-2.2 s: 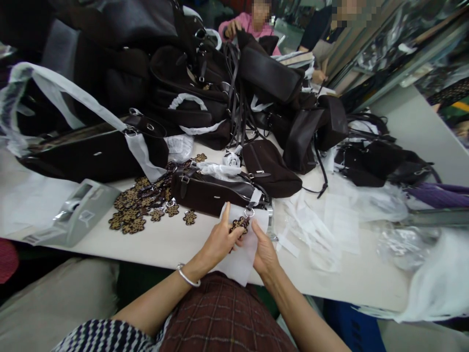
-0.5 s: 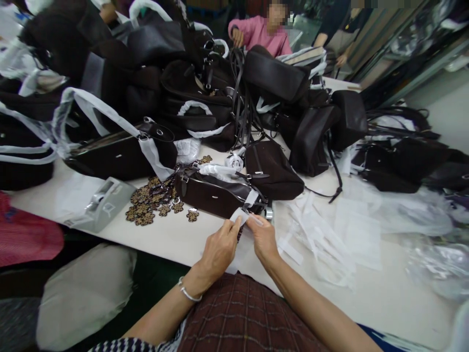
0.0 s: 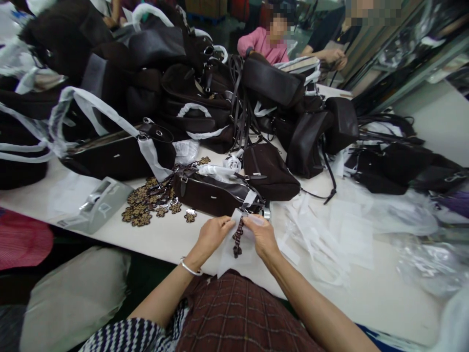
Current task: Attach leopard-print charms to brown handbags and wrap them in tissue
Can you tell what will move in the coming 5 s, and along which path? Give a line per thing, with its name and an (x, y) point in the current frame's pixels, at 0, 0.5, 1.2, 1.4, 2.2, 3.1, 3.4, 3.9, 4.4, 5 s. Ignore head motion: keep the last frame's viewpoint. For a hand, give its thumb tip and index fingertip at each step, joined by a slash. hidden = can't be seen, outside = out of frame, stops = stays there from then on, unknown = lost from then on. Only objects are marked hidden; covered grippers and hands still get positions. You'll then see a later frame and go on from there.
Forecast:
leopard-print charm: (238, 238) (245, 242) (232, 242) (229, 239) (229, 245) (220, 246) (217, 246) (214, 243) (214, 254) hidden
white tissue sheet: (234, 246) (234, 244) (230, 237) (238, 230) (239, 236) (221, 247) (220, 243) (219, 240) (218, 249) (231, 228)
left hand: (235, 222)/(233, 226) (243, 223)/(243, 227) (243, 221)/(243, 224) (244, 221)/(243, 222) (244, 221)/(244, 221) (237, 215)/(239, 223) (238, 217)/(237, 222) (242, 216)/(244, 219) (236, 221)/(240, 218) (237, 227)/(236, 227)
right hand: (244, 218)/(249, 218) (245, 216)/(250, 218) (239, 223)/(247, 225) (238, 233)/(242, 226) (245, 226)/(248, 227) (236, 222)/(241, 225) (234, 219)/(242, 214) (236, 216)/(237, 217) (233, 213)/(232, 207) (237, 215)/(235, 214)

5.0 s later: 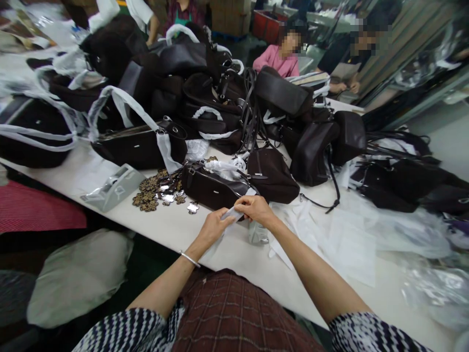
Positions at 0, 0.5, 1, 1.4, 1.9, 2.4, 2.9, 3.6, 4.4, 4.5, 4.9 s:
white tissue sheet: (229, 218) (232, 217) (230, 217) (230, 216) (224, 214) (227, 210) (227, 215) (230, 212) (227, 220) (227, 223) (221, 234)
left hand: (234, 218)/(233, 218) (237, 217)/(234, 220) (235, 215)/(233, 219) (236, 213)/(233, 218) (232, 212)/(228, 218) (231, 211)/(224, 216) (233, 210)/(230, 215) (231, 215)/(229, 218) (231, 215)/(231, 219) (226, 218)/(229, 224) (224, 231)/(224, 231)
right hand: (235, 206)/(234, 206) (268, 232)/(267, 235) (269, 239)/(268, 244) (263, 250)/(264, 258) (228, 215)/(231, 208) (231, 206)/(239, 211) (235, 208)/(235, 211) (239, 201)/(240, 190) (234, 221)/(234, 224) (233, 219)/(235, 223) (229, 221)/(223, 226)

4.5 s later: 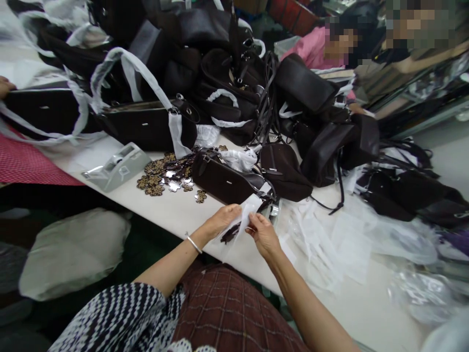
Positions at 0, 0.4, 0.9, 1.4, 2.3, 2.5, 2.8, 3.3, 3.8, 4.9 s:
white tissue sheet: (243, 216) (236, 226) (237, 227) (239, 225) (238, 224) (237, 224) (239, 218) (236, 221) stops
left hand: (244, 211)/(243, 217) (240, 224)/(237, 223) (231, 234)/(233, 234) (234, 235)/(230, 240) (234, 233)/(232, 226) (232, 234)/(235, 231) (235, 232)/(231, 236) (233, 230)/(232, 227) (235, 234)/(233, 233) (234, 236)/(231, 233)
right hand: (249, 213)/(249, 217) (246, 214)/(237, 219) (246, 214)/(238, 216) (244, 213)/(242, 209) (244, 205)/(244, 206) (244, 205)/(243, 207) (243, 203)/(242, 205) (246, 205)/(242, 203) (247, 219)/(247, 214) (273, 245)/(272, 249)

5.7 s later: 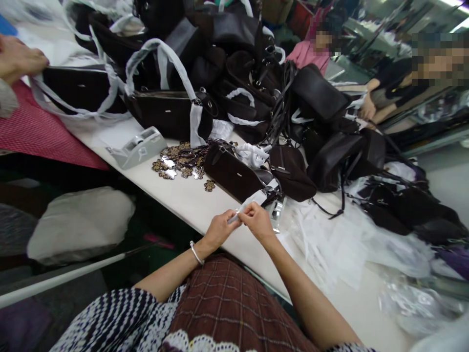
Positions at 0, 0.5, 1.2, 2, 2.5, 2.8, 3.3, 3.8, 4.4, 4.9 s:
brown handbag with wrapped handles: (237, 173) (237, 173) (237, 173) (237, 173) (237, 173) (241, 177) (240, 182) (238, 177) (239, 172) (237, 175)
brown handbag with wrapped handles: (290, 172) (290, 172) (290, 172) (290, 172) (290, 172) (290, 172) (290, 172) (290, 172) (317, 184) (350, 202)
left hand: (241, 221)/(239, 220) (242, 223)/(240, 212) (242, 221)/(238, 214) (244, 222)/(243, 224) (229, 213)/(227, 211) (239, 156)/(241, 146) (235, 152)/(234, 154) (240, 174)/(236, 167) (241, 177)/(235, 179) (232, 179)/(247, 167)
right hand: (242, 215)/(245, 215) (241, 215)/(247, 217) (249, 221)/(254, 224) (251, 211)/(246, 208) (262, 207)/(259, 206) (276, 194)/(280, 188) (297, 192)/(297, 188) (260, 161)/(257, 155) (394, 139)/(381, 151) (411, 204)/(408, 195)

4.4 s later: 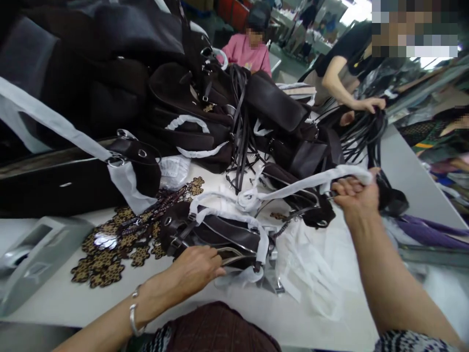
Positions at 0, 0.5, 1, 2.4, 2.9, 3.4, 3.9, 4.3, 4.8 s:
brown handbag with wrapped handles: (216, 240) (214, 240) (218, 234) (188, 197) stops
brown handbag with wrapped handles: (297, 198) (327, 205) (318, 203) (304, 200) (293, 195) (278, 199) (279, 203) (272, 204) (276, 203)
coiled strap in white tissue: (248, 201) (248, 201) (248, 201) (248, 201) (248, 201) (248, 201) (262, 200) (268, 198) (268, 190)
left hand: (222, 268)/(215, 269) (210, 260)/(225, 232) (215, 229)/(225, 216) (286, 201)/(299, 181) (306, 150)/(300, 159) (273, 173)/(269, 168) (257, 199)/(258, 191) (263, 194)/(264, 189) (275, 182)/(272, 174)
right hand: (375, 168)/(367, 184) (392, 218)/(392, 216) (421, 183)/(407, 192) (418, 171)/(403, 180) (415, 174)/(411, 182) (357, 181)/(340, 184) (319, 183)/(318, 180) (300, 178)/(298, 176) (303, 188)/(296, 190)

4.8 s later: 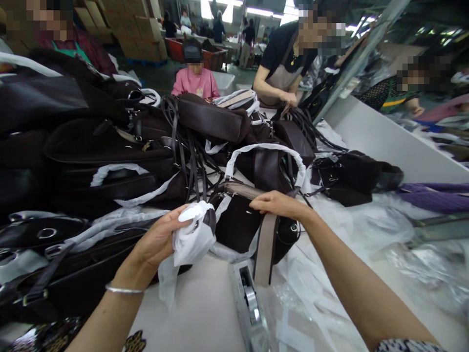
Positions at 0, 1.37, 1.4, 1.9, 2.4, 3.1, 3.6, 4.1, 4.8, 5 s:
brown handbag with wrapped handles: (253, 221) (250, 239) (250, 239) (246, 230) (239, 233) (234, 228) (256, 238) hidden outside outside
leopard-print charm: (335, 307) (335, 307) (335, 307) (335, 307) (335, 307) (271, 294) hidden hidden hidden hidden
left hand: (197, 220)/(200, 207) (247, 241)/(241, 244) (247, 241)/(241, 244) (228, 239)/(232, 239) (224, 239)/(227, 240) (224, 245)/(231, 241) (218, 222)/(222, 218) unknown
right hand: (252, 207)/(253, 207) (249, 257)/(247, 257) (250, 255)/(249, 254) (274, 231)/(263, 217) (289, 218)/(286, 223) (264, 232)/(268, 228) (318, 199)/(314, 199) unknown

